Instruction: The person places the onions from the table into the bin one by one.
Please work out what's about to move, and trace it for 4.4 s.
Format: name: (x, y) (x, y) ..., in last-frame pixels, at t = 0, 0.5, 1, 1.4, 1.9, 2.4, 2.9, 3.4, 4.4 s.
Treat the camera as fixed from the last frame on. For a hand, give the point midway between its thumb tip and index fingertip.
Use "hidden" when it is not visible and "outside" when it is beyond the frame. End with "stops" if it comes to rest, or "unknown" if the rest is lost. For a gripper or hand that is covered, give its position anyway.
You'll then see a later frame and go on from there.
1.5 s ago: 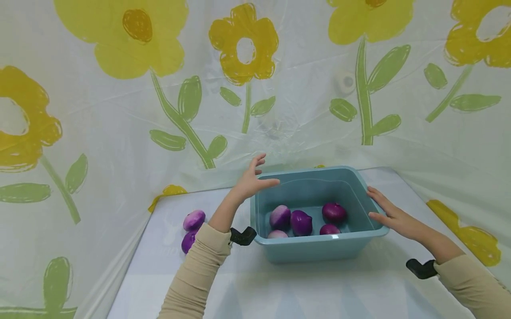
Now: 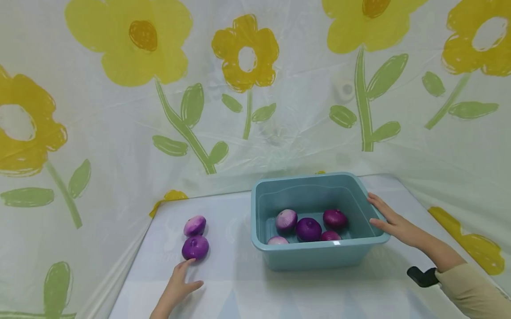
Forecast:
purple onion: (196, 248) (198, 247) (200, 245) (198, 241) (202, 216) (218, 191) (244, 174) (271, 174) (273, 223)
left hand: (194, 272) (193, 251) (196, 246) (195, 242) (201, 216) (218, 191) (245, 174) (272, 174) (243, 175)

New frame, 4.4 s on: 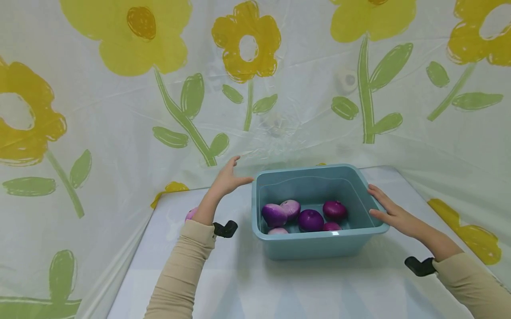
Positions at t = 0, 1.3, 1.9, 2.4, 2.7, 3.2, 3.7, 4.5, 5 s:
purple and white onion: (192, 215) (192, 215) (196, 216) (197, 218) (195, 218) (194, 209) (200, 184) (237, 159) (273, 163)
left hand: (244, 167) (185, 207) (194, 217) (194, 220) (192, 221) (191, 212) (197, 186) (233, 161) (270, 165)

